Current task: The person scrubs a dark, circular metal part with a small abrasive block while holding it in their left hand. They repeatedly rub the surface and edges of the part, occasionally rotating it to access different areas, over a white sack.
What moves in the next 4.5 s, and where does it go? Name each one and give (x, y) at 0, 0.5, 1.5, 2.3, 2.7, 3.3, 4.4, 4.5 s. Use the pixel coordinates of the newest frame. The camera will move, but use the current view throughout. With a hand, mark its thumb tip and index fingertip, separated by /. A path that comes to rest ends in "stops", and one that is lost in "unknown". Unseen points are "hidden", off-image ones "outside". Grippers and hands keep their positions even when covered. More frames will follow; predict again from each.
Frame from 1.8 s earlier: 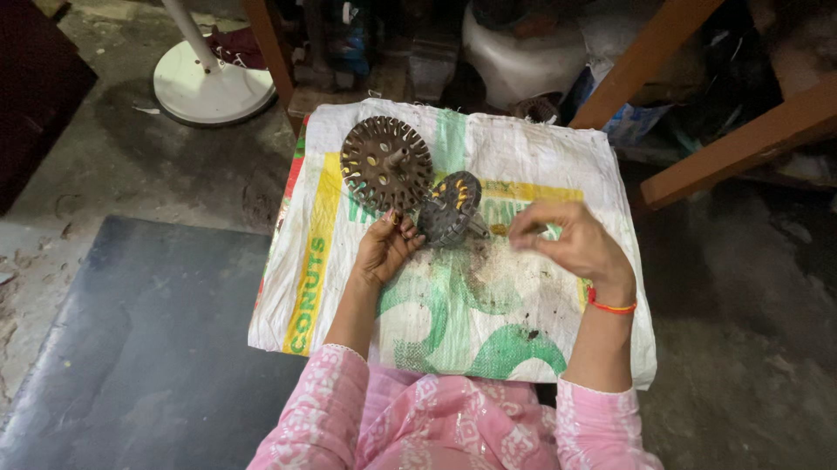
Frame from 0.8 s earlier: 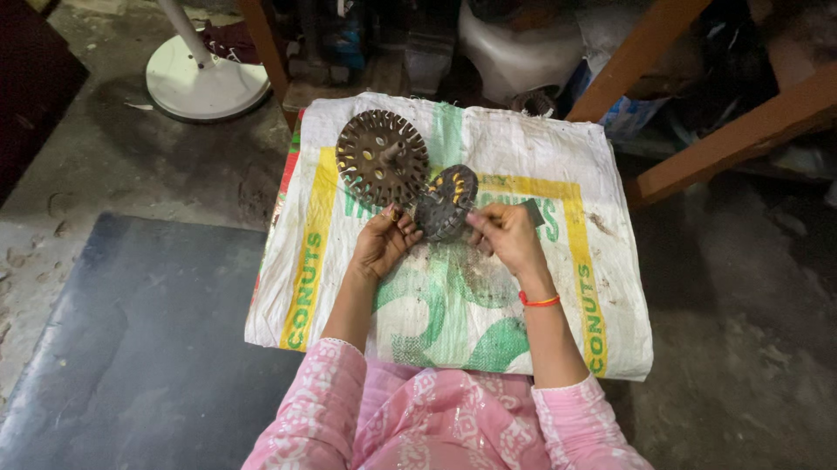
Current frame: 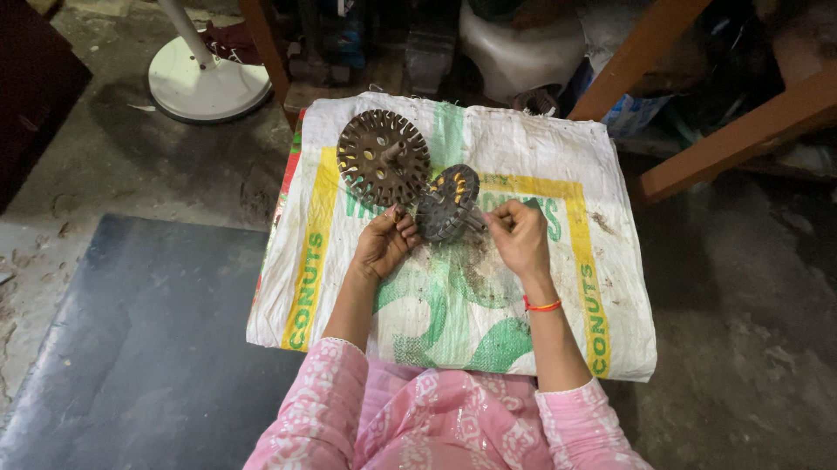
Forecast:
right hand: (488, 215)/(491, 222) (484, 167)/(486, 175) (498, 197)/(500, 189) (477, 193)/(482, 195) (478, 187)/(481, 190) (511, 226)/(510, 226) (487, 200)/(490, 203) (482, 200)/(486, 203)

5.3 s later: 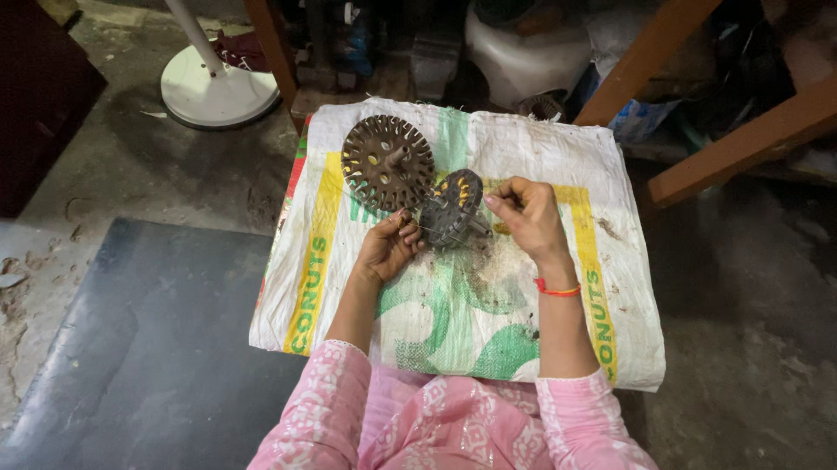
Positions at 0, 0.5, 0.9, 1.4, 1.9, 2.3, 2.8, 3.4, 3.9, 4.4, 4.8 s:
right hand: (486, 199)/(491, 203) (523, 215)/(528, 217) (550, 194)/(556, 182) (488, 208)/(488, 206) (487, 201)/(491, 208) (489, 239)/(494, 240) (527, 182)/(530, 187) (543, 192)/(548, 183) (503, 207)/(497, 186) (480, 214)/(484, 197) (481, 225)/(487, 228)

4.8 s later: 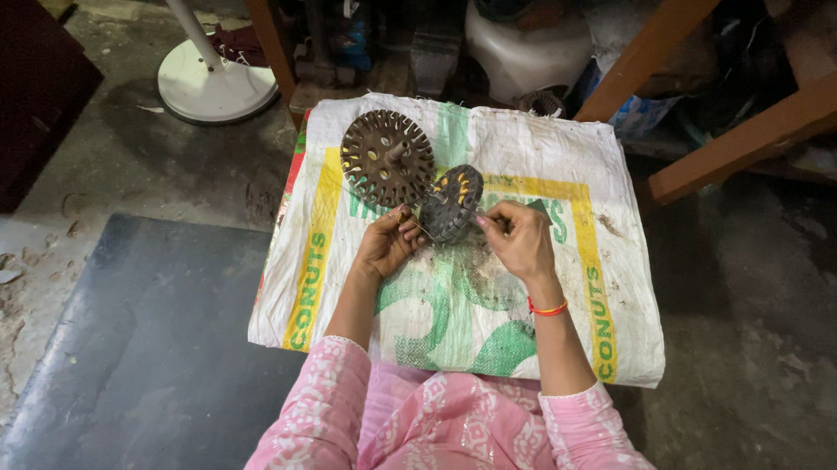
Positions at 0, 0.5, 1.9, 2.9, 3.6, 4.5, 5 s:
right hand: (482, 221)/(487, 224) (495, 181)/(499, 190) (477, 218)/(478, 220) (487, 220)/(489, 219) (543, 213)/(542, 180) (488, 191)/(491, 199) (465, 206)/(470, 216)

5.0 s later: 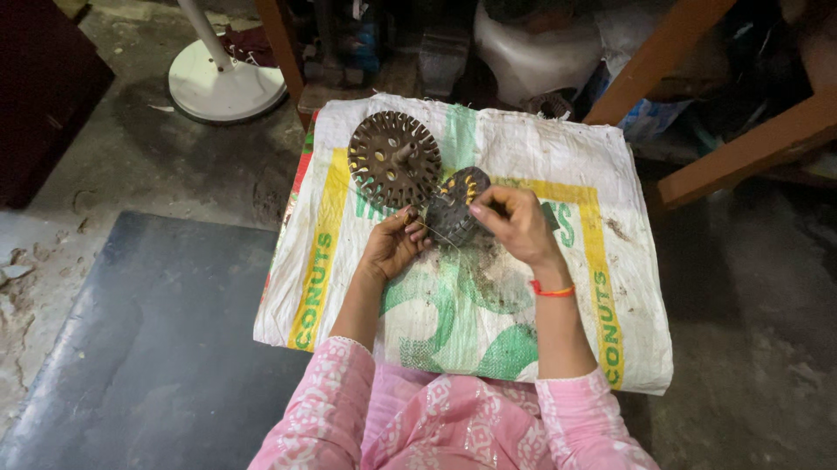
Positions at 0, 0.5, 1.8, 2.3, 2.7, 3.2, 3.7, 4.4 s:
right hand: (473, 210)/(478, 220) (542, 184)/(542, 187) (488, 225)/(487, 225) (490, 213)/(495, 221) (523, 176)/(521, 187) (513, 231)/(516, 238) (569, 198)/(579, 189) (492, 226)/(494, 225)

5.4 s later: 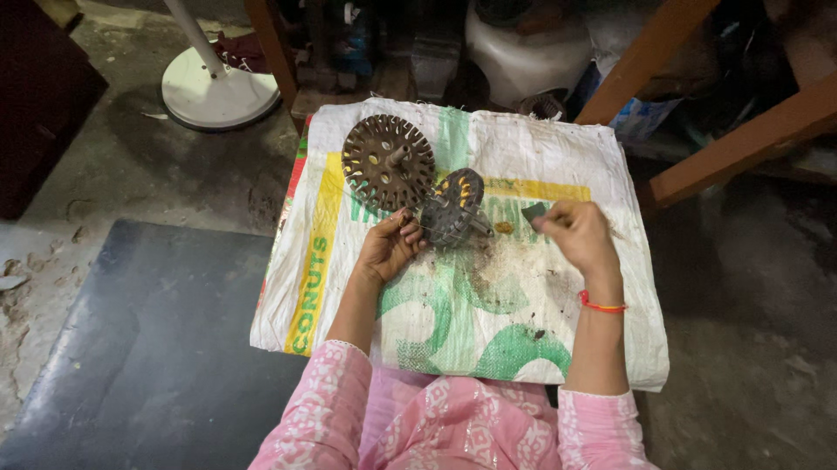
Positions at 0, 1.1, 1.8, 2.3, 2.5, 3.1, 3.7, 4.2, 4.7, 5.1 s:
right hand: (536, 222)/(538, 225) (488, 196)/(493, 200) (473, 208)/(478, 217) (526, 181)/(532, 188) (516, 204)/(522, 210) (537, 191)/(540, 185) (467, 220)/(481, 220) (481, 222)/(483, 224) (493, 190)/(497, 196) (485, 204)/(486, 206)

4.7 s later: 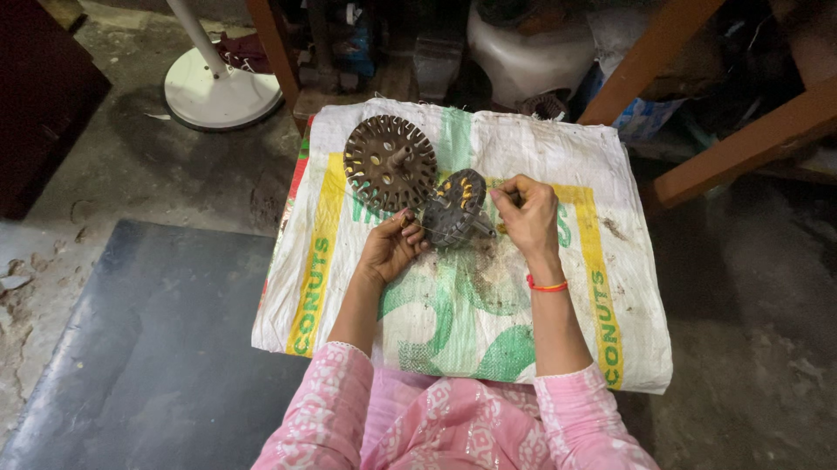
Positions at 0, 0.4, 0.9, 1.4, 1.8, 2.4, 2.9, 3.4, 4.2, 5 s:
right hand: (495, 192)/(498, 197) (487, 206)/(488, 208) (483, 207)/(479, 212) (532, 228)/(536, 229) (503, 199)/(511, 190) (490, 227)/(497, 232) (505, 227)/(508, 231) (501, 178)/(500, 183) (519, 168)/(508, 176) (553, 200)/(554, 202)

